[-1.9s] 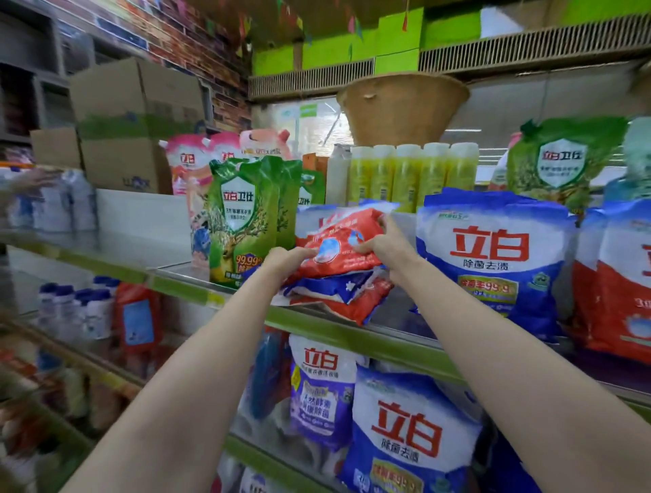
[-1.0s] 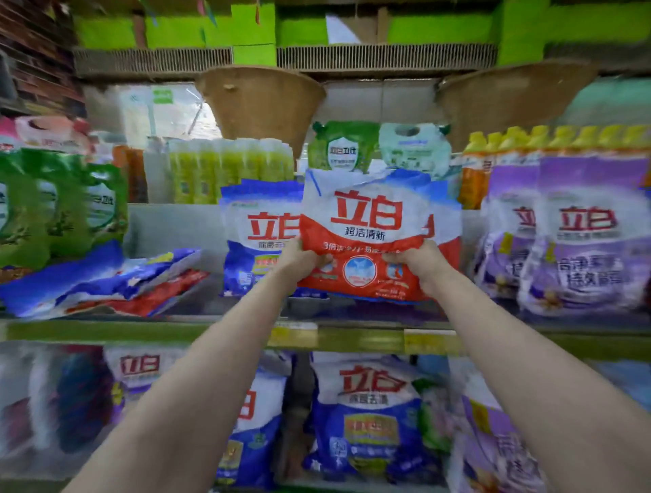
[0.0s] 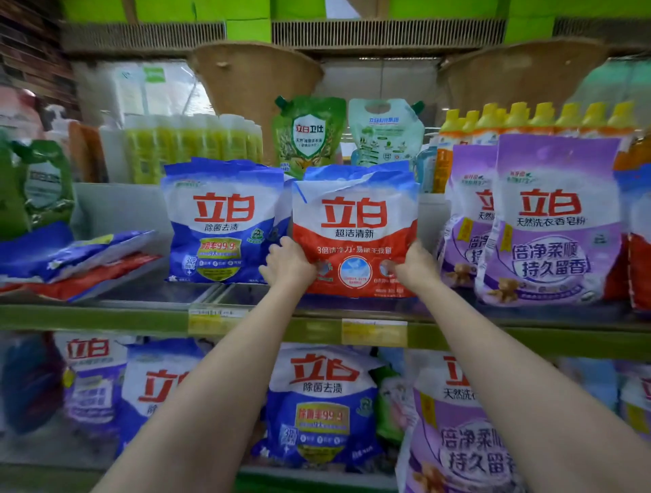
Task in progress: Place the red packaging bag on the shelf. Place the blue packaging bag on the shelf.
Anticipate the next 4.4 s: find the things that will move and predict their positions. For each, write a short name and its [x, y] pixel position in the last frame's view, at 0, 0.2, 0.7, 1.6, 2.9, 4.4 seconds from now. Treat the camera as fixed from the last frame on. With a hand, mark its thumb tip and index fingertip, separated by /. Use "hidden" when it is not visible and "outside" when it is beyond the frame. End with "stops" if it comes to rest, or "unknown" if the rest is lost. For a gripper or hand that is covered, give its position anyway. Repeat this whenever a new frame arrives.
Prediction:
blue and white detergent bag: [76, 256] [76, 256] [76, 256] [49, 262] [54, 201] [210, 232]
left hand: [319, 262]/[287, 246] [322, 266]/[305, 248] [257, 275]/[246, 262] outside outside [131, 264]/[112, 244]
right hand: [382, 262]/[404, 249] [390, 271]/[417, 250] [320, 272]/[331, 246] [92, 272]/[106, 245] [118, 208]/[111, 215] [237, 253]/[261, 226]

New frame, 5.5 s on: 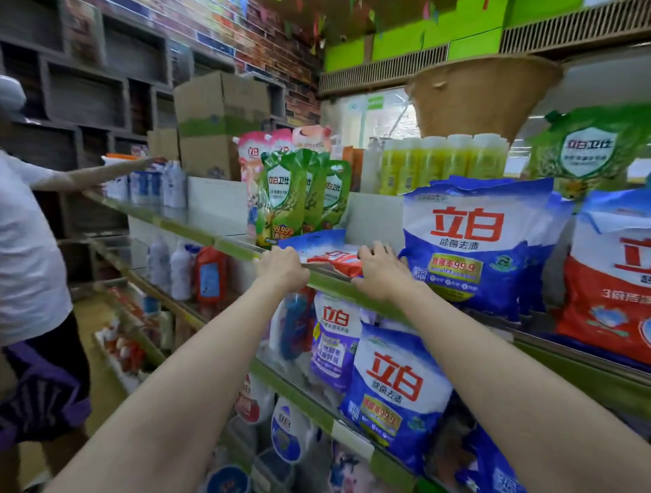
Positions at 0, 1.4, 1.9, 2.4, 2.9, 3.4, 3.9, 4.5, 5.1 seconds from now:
blue and white detergent bag: [468, 246] [468, 246] [468, 246] [468, 246] [468, 246] [468, 246] [468, 246] [465, 246] [480, 258]
red and white detergent bag: [331, 255] [364, 213] [345, 216] [487, 270] outside outside outside stops
left hand: [303, 268]/[288, 261] [341, 221]/[350, 206] [293, 209]/[305, 197] [419, 240]/[427, 227] outside outside/[621, 268] [559, 328]/[535, 326] [421, 197]/[404, 192] [443, 193]/[440, 190]
right hand: [353, 274]/[362, 251] [377, 264]/[367, 254] [377, 259]/[393, 261] [532, 325]/[530, 304] outside outside [645, 337]/[643, 304] [521, 189]/[552, 183] [540, 196]/[543, 198]

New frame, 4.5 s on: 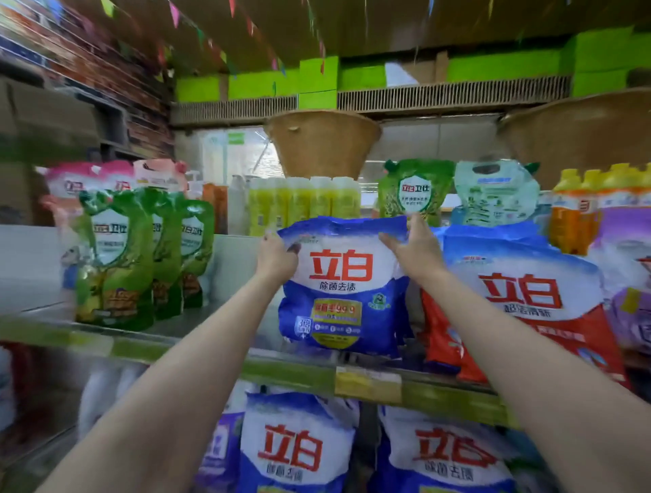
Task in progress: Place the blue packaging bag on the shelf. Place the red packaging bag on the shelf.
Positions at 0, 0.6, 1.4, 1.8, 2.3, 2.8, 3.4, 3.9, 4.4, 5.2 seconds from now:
blue and white detergent bag: [341, 285] [354, 292] [348, 289] [348, 296] [343, 292] [344, 290] [341, 289] [339, 274] [337, 279] [330, 276]
left hand: [295, 241]/[276, 236] [314, 233]/[311, 230] [317, 227]/[309, 227] [322, 237]/[326, 247] [315, 230]/[311, 229] [315, 256]/[294, 268] [295, 276]/[283, 284] [299, 333]/[288, 302] [296, 315]/[282, 317] [500, 357]/[464, 326]
right hand: [381, 230]/[401, 223] [393, 233]/[395, 235] [374, 223]/[379, 219] [370, 242]/[372, 239] [370, 237]/[371, 226] [373, 264]/[397, 271] [381, 278]/[390, 285] [356, 329]/[376, 300] [357, 331]/[373, 314] [577, 343]/[620, 335]

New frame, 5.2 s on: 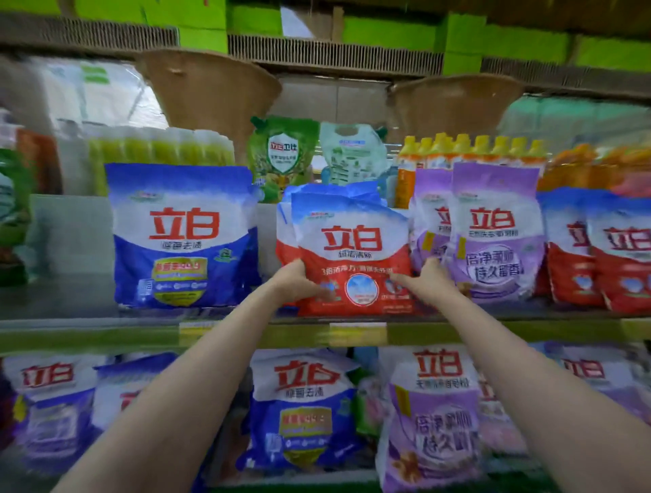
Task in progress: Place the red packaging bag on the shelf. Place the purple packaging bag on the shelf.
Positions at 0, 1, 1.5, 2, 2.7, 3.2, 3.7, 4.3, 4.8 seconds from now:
red and white detergent bag: [353, 255] [332, 250] [341, 248] [340, 246] [333, 249] stops
purple and white detergent bag: [495, 233] [495, 233] [495, 233] [495, 233] [495, 233] [433, 231] [413, 233] [414, 237] [431, 238]
left hand: [335, 295]/[313, 274] [304, 303]/[283, 281] [319, 272]/[308, 274] [316, 296]/[298, 270] [370, 289]/[365, 282] [479, 297]/[446, 287] [447, 287]/[429, 277] [449, 287]/[424, 282] [459, 284]/[454, 279]
right hand: [389, 276]/[420, 268] [366, 294]/[375, 279] [377, 267]/[383, 275] [367, 295]/[385, 269] [426, 287]/[424, 277] [524, 297]/[535, 281] [491, 293]/[487, 271] [489, 290]/[480, 262] [495, 293]/[484, 265]

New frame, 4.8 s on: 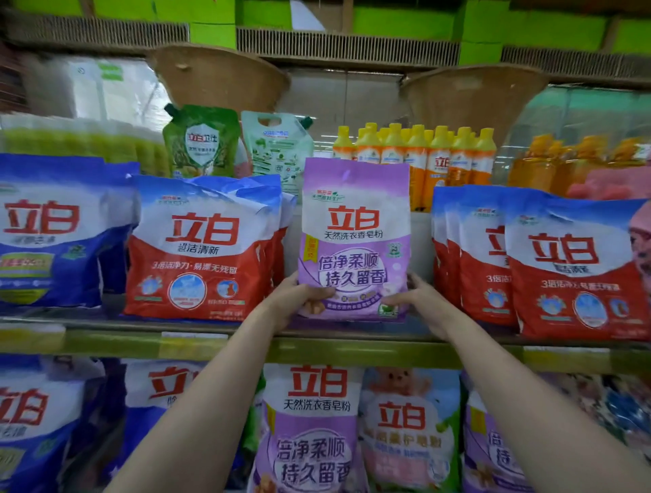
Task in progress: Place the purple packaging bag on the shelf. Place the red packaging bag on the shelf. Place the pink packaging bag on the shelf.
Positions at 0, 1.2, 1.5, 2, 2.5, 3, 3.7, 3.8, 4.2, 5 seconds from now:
red and white detergent bag: [575, 266] [558, 265] [546, 262] [502, 258] [492, 259] stops
left hand: [333, 294]/[331, 288] [515, 293]/[487, 289] [534, 300]/[505, 295] [478, 298]/[457, 297] [589, 288]/[561, 272] outside outside outside outside outside
right hand: [379, 306]/[384, 273] [602, 307]/[626, 287] [596, 316]/[591, 303] [570, 323]/[553, 290] [650, 313]/[646, 299] outside outside outside outside outside

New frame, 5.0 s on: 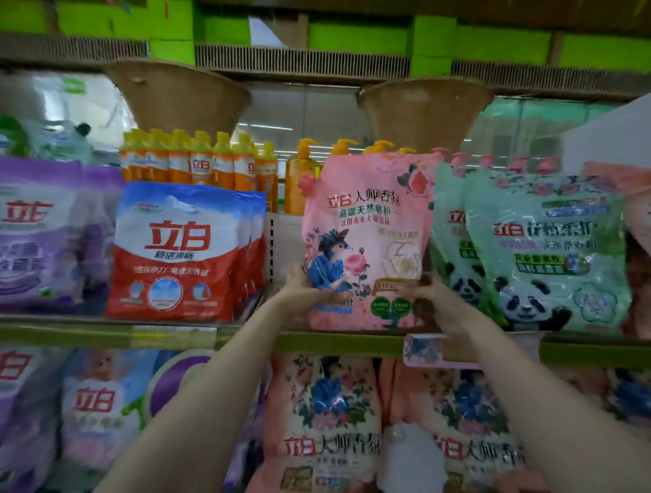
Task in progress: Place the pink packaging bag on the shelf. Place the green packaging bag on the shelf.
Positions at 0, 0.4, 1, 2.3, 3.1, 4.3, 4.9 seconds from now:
pink spouted detergent pouch: [368, 242] [366, 242] [359, 241] [343, 238] stops
green panda detergent bag: [549, 252] [549, 252] [549, 252] [522, 247] [514, 248] [560, 251] [560, 251]
peach-pink floral detergent bag: [639, 244] [639, 244] [639, 244] [639, 244] [639, 244] [638, 253] [591, 245]
left hand: [343, 298]/[315, 267] [339, 290]/[336, 268] [347, 299]/[303, 259] [492, 284]/[482, 281] [470, 291]/[448, 262] outside outside/[616, 293]
right hand: [386, 289]/[403, 273] [383, 286]/[377, 277] [361, 304]/[391, 276] [589, 303]/[602, 279] [567, 296]/[574, 284] outside outside

